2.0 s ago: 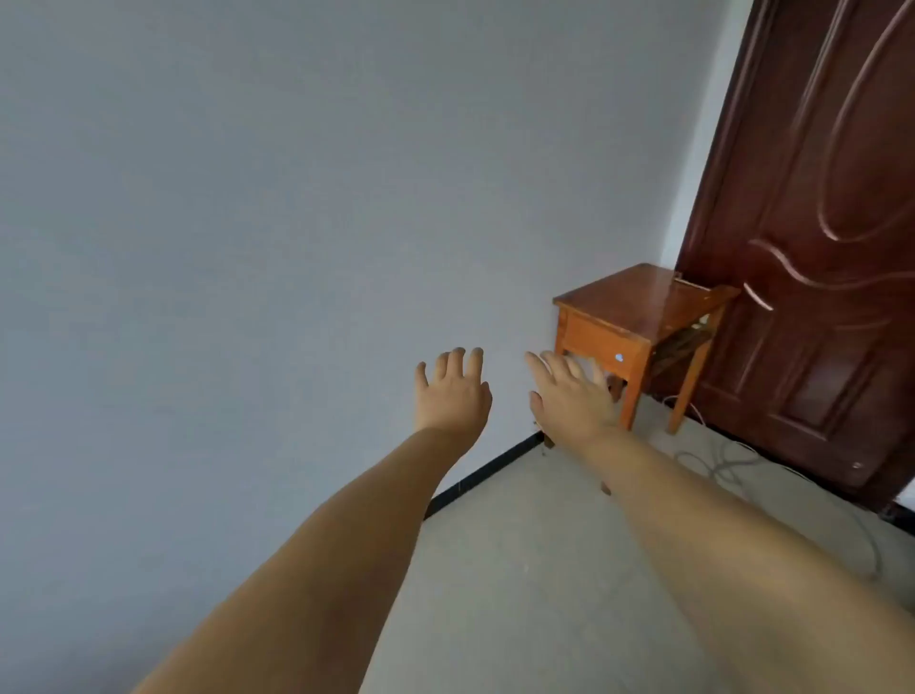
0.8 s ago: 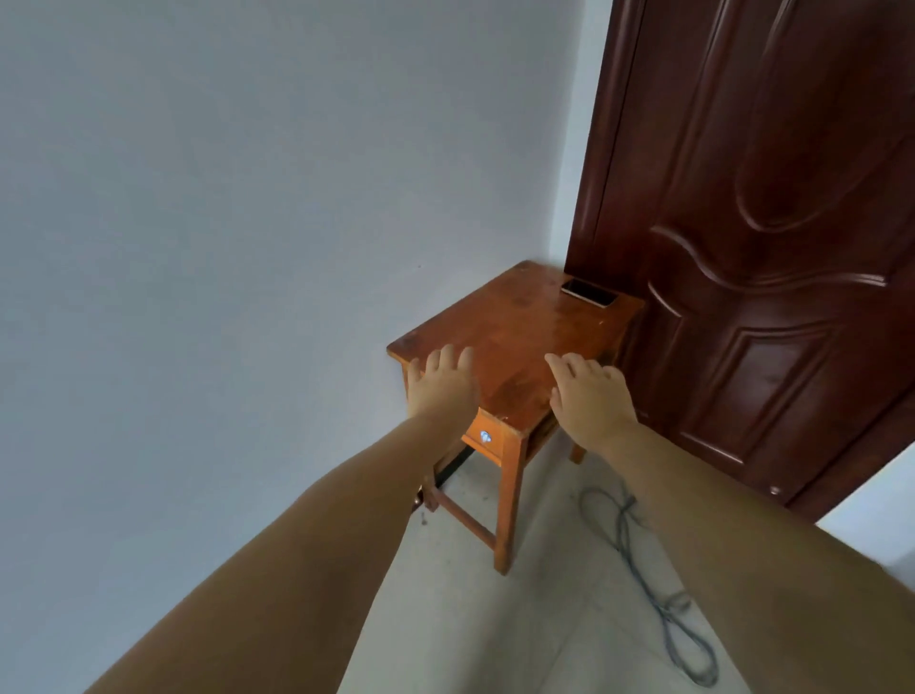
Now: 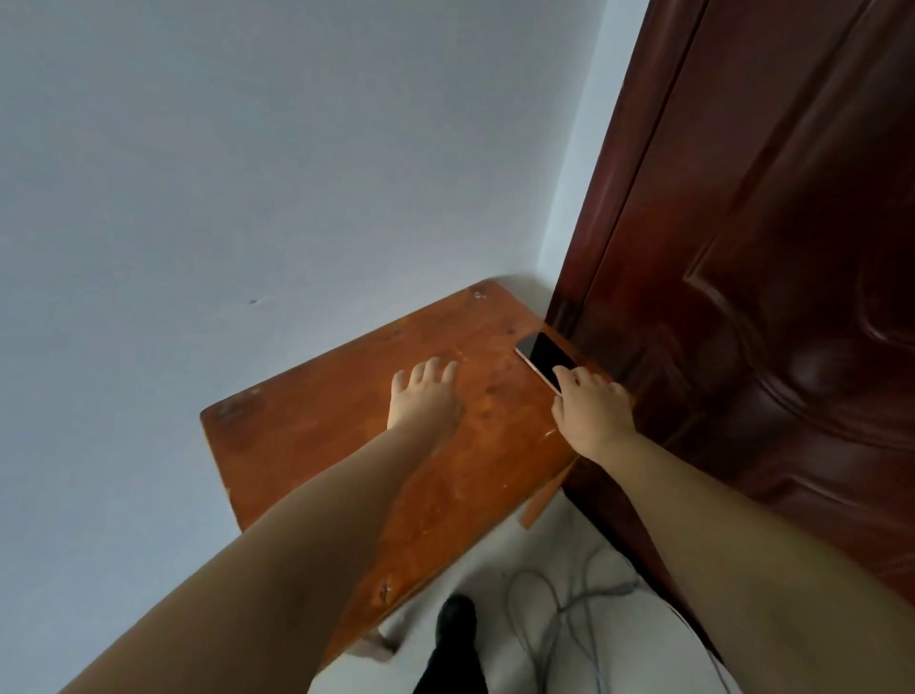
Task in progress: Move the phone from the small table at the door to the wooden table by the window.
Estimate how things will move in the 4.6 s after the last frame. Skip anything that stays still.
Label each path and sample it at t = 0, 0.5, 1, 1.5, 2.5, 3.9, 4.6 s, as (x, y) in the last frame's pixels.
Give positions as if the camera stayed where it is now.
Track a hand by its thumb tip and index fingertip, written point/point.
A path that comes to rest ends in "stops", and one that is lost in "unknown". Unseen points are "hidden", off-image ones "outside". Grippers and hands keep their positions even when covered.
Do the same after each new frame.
black smartphone: (549, 361) (547, 358) (550, 358) (483, 297) hidden hidden hidden
left hand: (460, 392)/(455, 355) (493, 354)/(485, 335) (496, 361)/(482, 341) (405, 337)/(392, 321) unknown
right hand: (557, 391)/(556, 364) (532, 380)/(573, 347) (541, 376)/(571, 358) (479, 323)/(502, 289) unknown

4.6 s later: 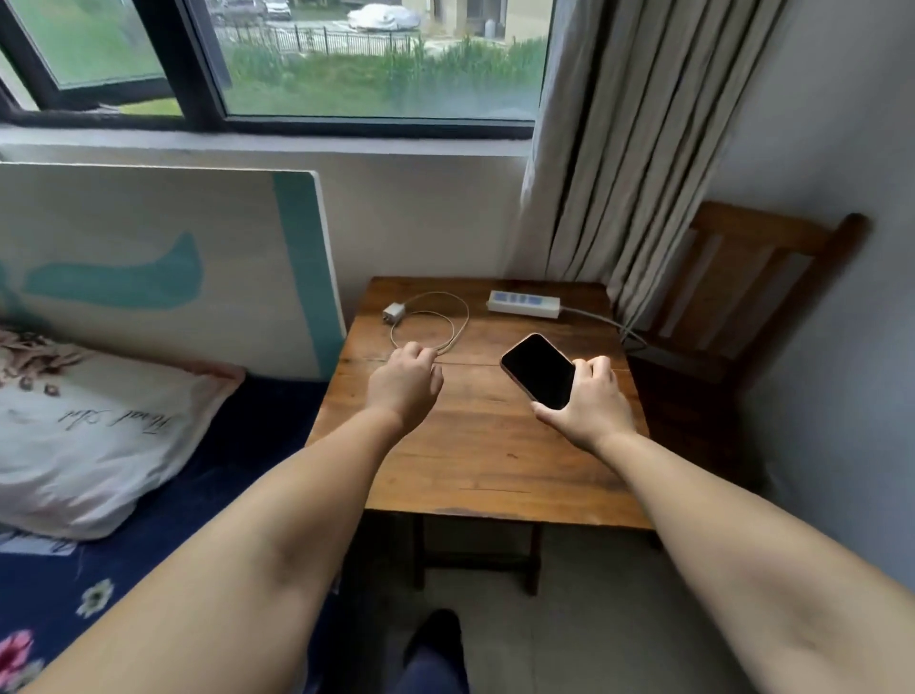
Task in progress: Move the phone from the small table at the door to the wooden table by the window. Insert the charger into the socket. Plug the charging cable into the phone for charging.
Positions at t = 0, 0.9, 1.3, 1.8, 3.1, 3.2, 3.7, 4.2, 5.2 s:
black smartphone: (545, 375) (533, 344) (534, 356) (540, 363) stops
white charger plug: (393, 312) (393, 312) (393, 312) (393, 312) (478, 263) (503, 269) (527, 286) stops
white charging cable: (432, 323) (432, 323) (432, 323) (432, 323) (439, 326) (456, 322) (487, 328) (484, 328) (534, 318)
left hand: (437, 363)/(431, 358) (484, 353)/(482, 345) (483, 365)/(480, 348) (452, 345)/(451, 333) (430, 325)/(430, 325) (437, 312)/(438, 311) (463, 316)/(464, 317) (466, 320)/(467, 319) (519, 371)/(524, 378)
right hand: (532, 404)/(573, 375) (524, 362)/(553, 352) (528, 375)/(555, 360) (499, 314)/(507, 312) (477, 269)/(485, 261) (503, 276)/(511, 267) (530, 295)/(531, 286) (521, 297)/(524, 292) (534, 342)/(536, 347)

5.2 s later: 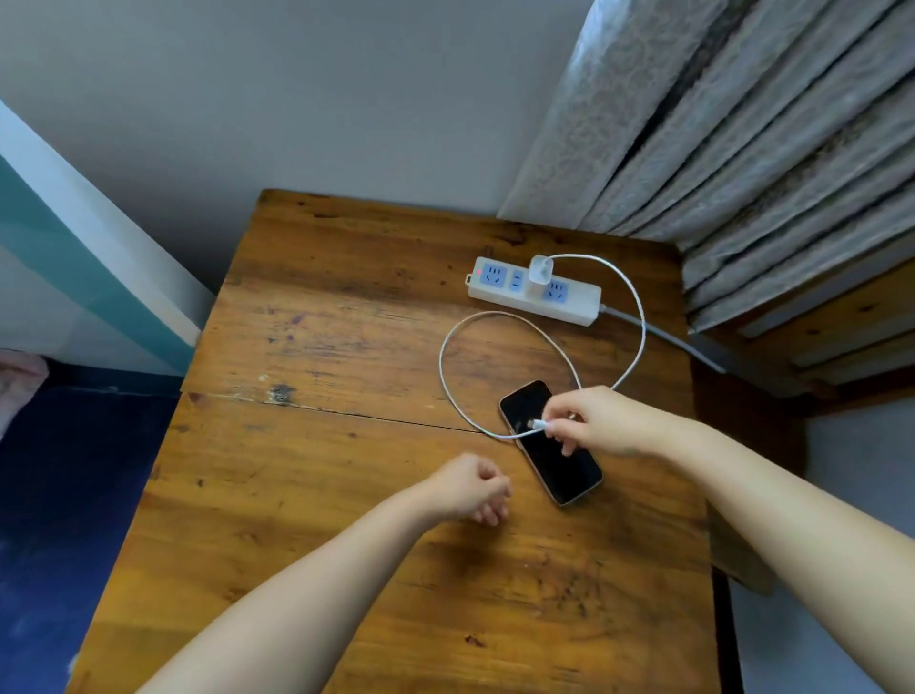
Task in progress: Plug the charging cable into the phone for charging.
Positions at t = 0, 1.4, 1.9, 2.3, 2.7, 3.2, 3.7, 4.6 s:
black smartphone: (550, 444) (278, 348) (327, 334) (331, 335) (339, 329) (349, 359) (329, 365) (265, 398)
white charging cable: (550, 358) (503, 397) (510, 406) (516, 407) (520, 408) (520, 432) stops
left hand: (506, 475)/(513, 493) (275, 362)/(275, 351) (317, 349)/(318, 329) (320, 347)/(324, 326) (331, 349)/(334, 319) (296, 354)/(341, 340) (252, 362)/(314, 349) (171, 380)/(235, 393)
right hand: (543, 424)/(545, 436) (407, 405)/(392, 420) (367, 393)/(348, 399) (377, 394)/(367, 420) (373, 409)/(360, 431) (395, 377)/(373, 366) (376, 385)/(355, 372) (309, 404)/(295, 400)

